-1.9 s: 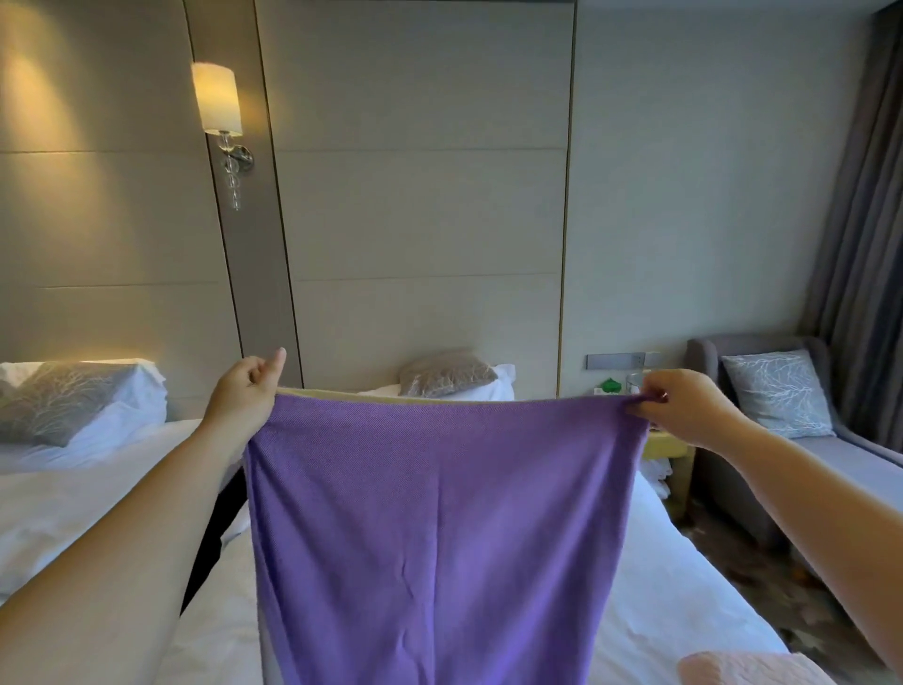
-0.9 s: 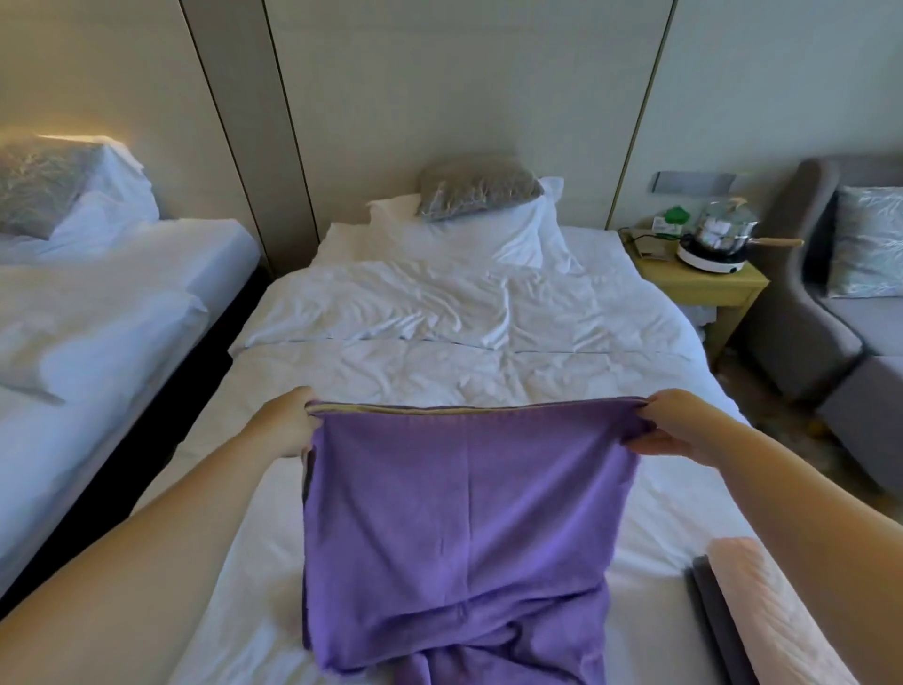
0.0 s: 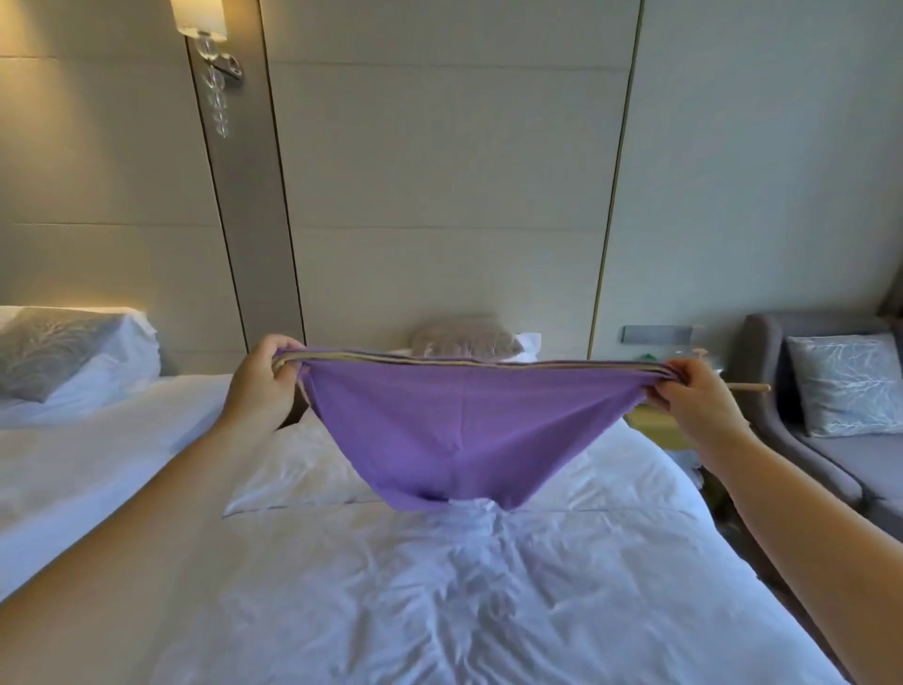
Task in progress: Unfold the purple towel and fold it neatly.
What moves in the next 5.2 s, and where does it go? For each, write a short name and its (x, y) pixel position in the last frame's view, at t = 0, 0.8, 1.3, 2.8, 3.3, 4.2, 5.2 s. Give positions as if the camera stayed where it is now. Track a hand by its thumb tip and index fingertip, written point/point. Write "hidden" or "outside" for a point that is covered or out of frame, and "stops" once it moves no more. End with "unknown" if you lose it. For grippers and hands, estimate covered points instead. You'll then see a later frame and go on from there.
purple towel: (463, 427) outside outside outside outside outside outside
left hand: (294, 361)/(301, 350) outside outside outside (448, 652)/(442, 650) (391, 597)/(386, 593) (418, 605)/(417, 611)
right hand: (657, 388)/(650, 370) outside outside outside (500, 633)/(502, 581) (526, 660)/(518, 638) (542, 651)/(534, 623)

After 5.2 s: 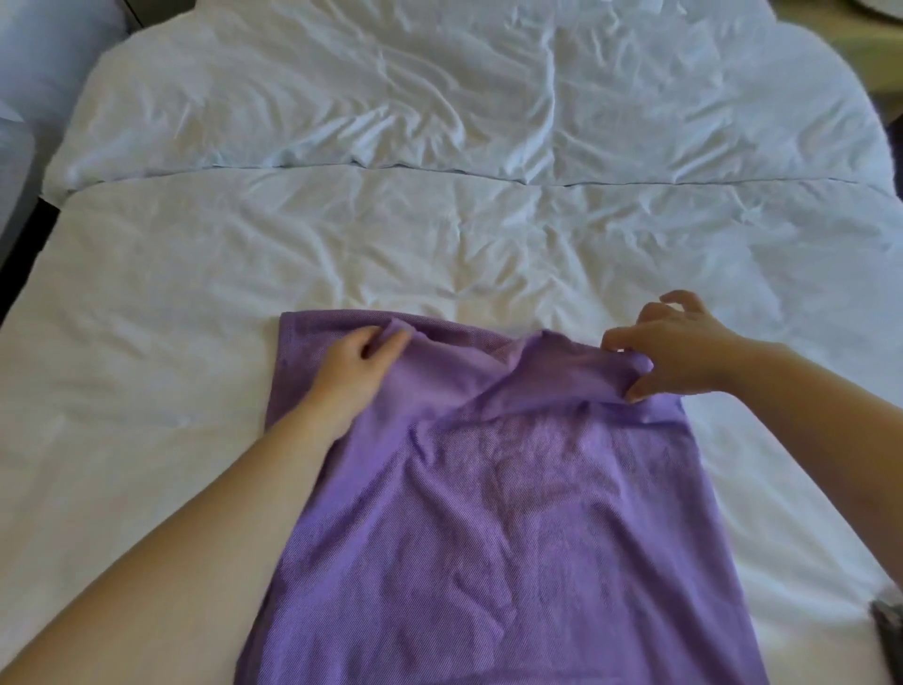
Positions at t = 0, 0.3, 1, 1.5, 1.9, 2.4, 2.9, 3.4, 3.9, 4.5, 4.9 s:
purple towel: (501, 544) (493, 503) (488, 473) (491, 482) (488, 465) (481, 454) (487, 470) (487, 546) (493, 643) outside outside
left hand: (407, 333)/(406, 342) (304, 310)/(305, 329) (291, 294)/(294, 307) (300, 304)/(299, 318) (297, 282)/(301, 293) (462, 363)/(459, 323) (454, 378)/(443, 335) (456, 506)/(447, 451) (432, 676)/(413, 591) outside outside
right hand: (616, 397)/(605, 357) (642, 318)/(652, 313) (631, 281)/(630, 287) (639, 300)/(640, 307) (668, 265)/(659, 271) (497, 356)/(500, 317) (548, 356)/(566, 318) (567, 474)/(578, 423) (660, 626)/(699, 569) outside outside

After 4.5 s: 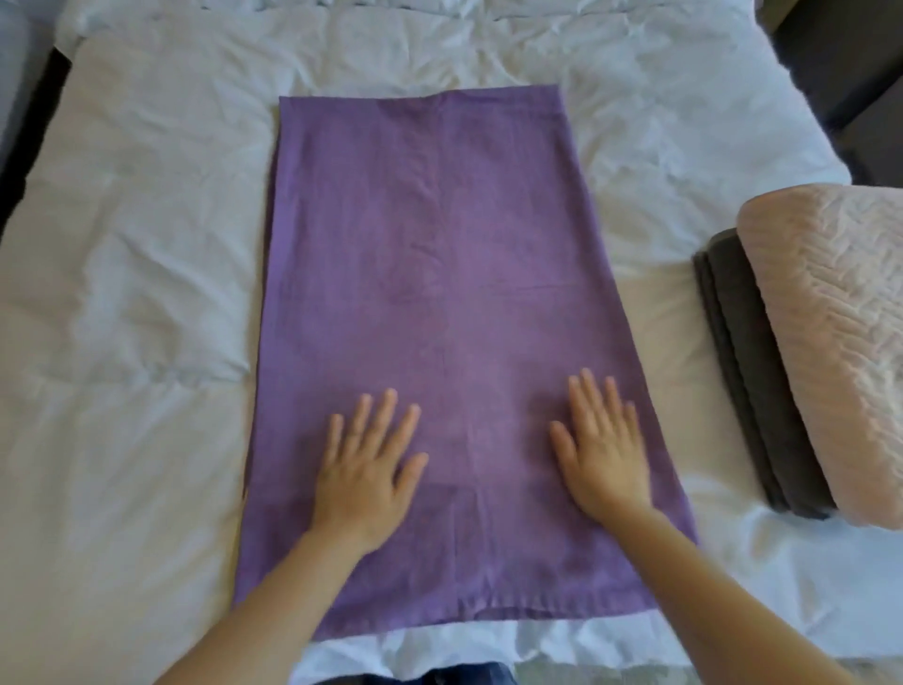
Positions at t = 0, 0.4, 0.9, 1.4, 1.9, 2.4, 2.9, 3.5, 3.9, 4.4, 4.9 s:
purple towel: (449, 339) (453, 352) (443, 378) (449, 312) (438, 239) (434, 203) (437, 204) (443, 209) (438, 201) (438, 202) (431, 198)
left hand: (416, 457)/(406, 415) (345, 571)/(330, 518) (295, 626)/(319, 562) (231, 436)/(238, 423) (225, 164)/(228, 161) (266, 79)/(268, 69) (301, 97)/(282, 84) (407, 117)/(400, 104) (401, 104)/(397, 80) (358, 116)/(338, 95) (337, 206)/(320, 191)
right hand: (559, 425)/(577, 385) (629, 547)/(640, 497) (652, 589)/(647, 525) (714, 401)/(683, 390) (633, 204)/(624, 173) (581, 96)/(577, 94) (561, 99)/(570, 91) (476, 120)/(474, 100) (480, 93)/(479, 72) (521, 109)/(542, 90) (550, 198)/(569, 178)

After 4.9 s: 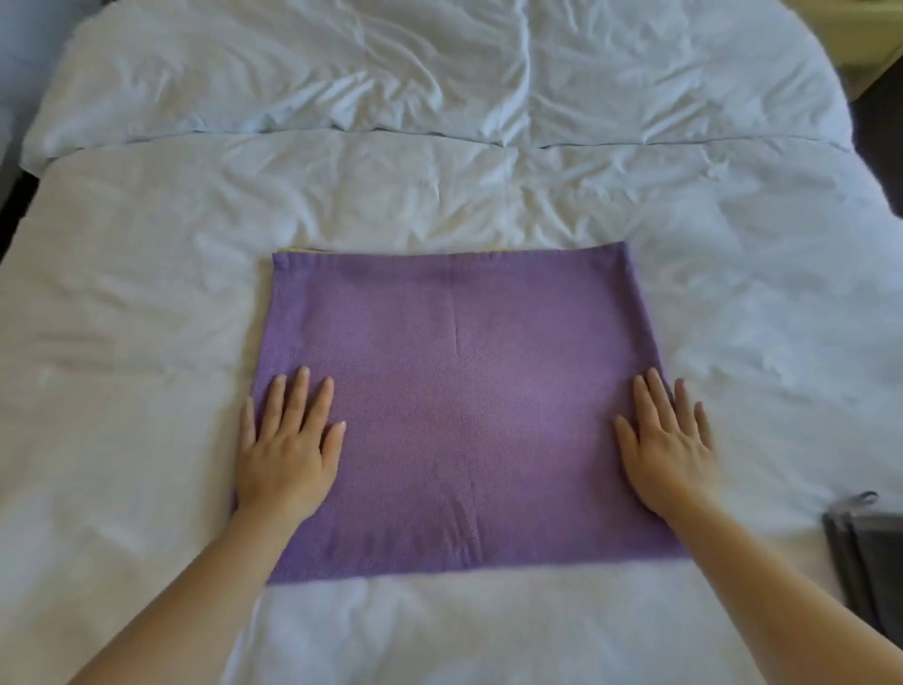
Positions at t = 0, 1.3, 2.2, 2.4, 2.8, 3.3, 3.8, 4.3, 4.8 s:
purple towel: (463, 407) (541, 442) (589, 426) (591, 423) (572, 423) (580, 412) (580, 402) (570, 411) (581, 401)
left hand: (338, 424)/(319, 387) (498, 470)/(494, 453) (496, 584)/(526, 516) (534, 551)/(524, 494) (522, 373)/(493, 328) (526, 304)/(522, 263) (552, 323)/(539, 283) (536, 308)/(513, 270) (524, 449)/(489, 400)
right hand: (622, 415)/(643, 379) (695, 549)/(684, 531) (688, 526)/(711, 512) (679, 478)/(702, 449) (585, 385)/(593, 316) (642, 310)/(630, 306) (632, 263)/(648, 253) (611, 293)/(622, 260) (670, 449)/(690, 411)

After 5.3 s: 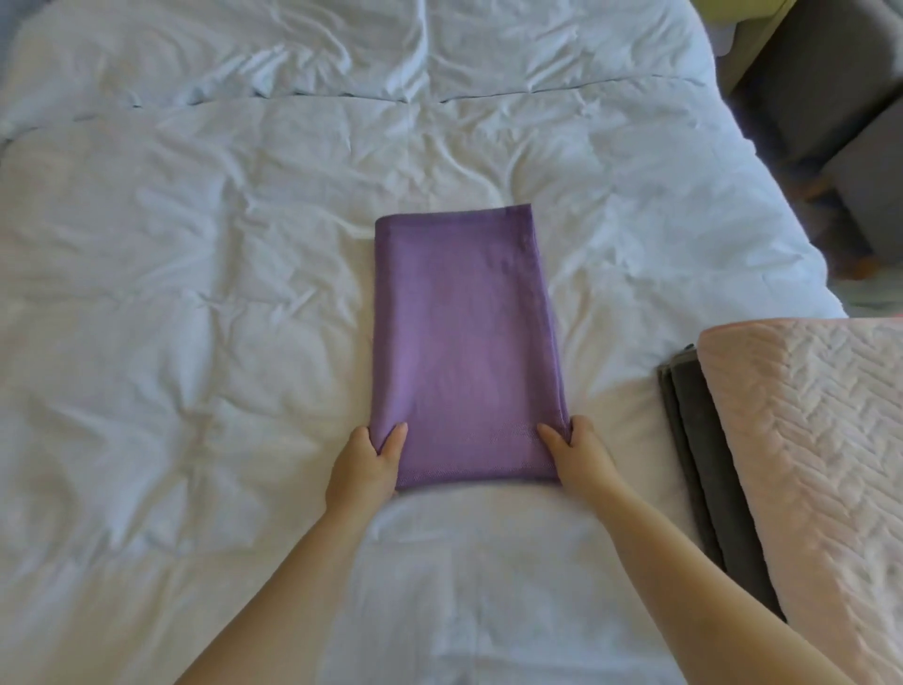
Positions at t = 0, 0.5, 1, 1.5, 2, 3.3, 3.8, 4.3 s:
purple towel: (463, 346) (482, 483) (661, 651) outside outside outside outside outside
left hand: (399, 422)/(379, 447) (383, 545)/(364, 571) (410, 424)/(424, 460) outside outside (790, 513)/(739, 508) outside/(872, 411) (777, 355)/(725, 362)
right hand: (540, 424)/(559, 438) (583, 566)/(594, 569) outside outside outside outside outside outside

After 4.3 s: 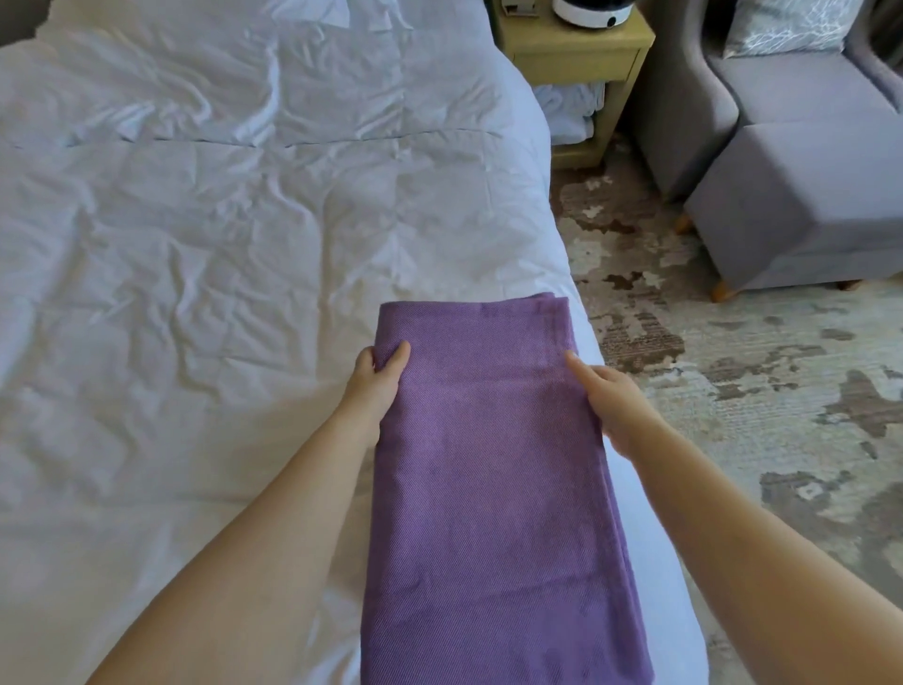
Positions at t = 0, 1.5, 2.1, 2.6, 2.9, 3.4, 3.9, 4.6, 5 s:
purple towel: (491, 487) (491, 473) (493, 462) (487, 458) (486, 458) (490, 464) (490, 473) stops
left hand: (409, 339)/(400, 348) (490, 382)/(462, 333) (546, 459)/(538, 396) (485, 514)/(479, 453) (469, 493)/(449, 433) (468, 466)/(446, 416) (479, 363)/(458, 319) (461, 363)/(431, 333) (472, 443)/(435, 385)
right hand: (563, 351)/(557, 383) (579, 429)/(592, 440) (609, 517)/(621, 505) (541, 545)/(570, 487) (541, 505)/(562, 447) (520, 466)/(545, 418) (507, 356)/(529, 311) (509, 362)/(529, 328) (524, 410)/(548, 360)

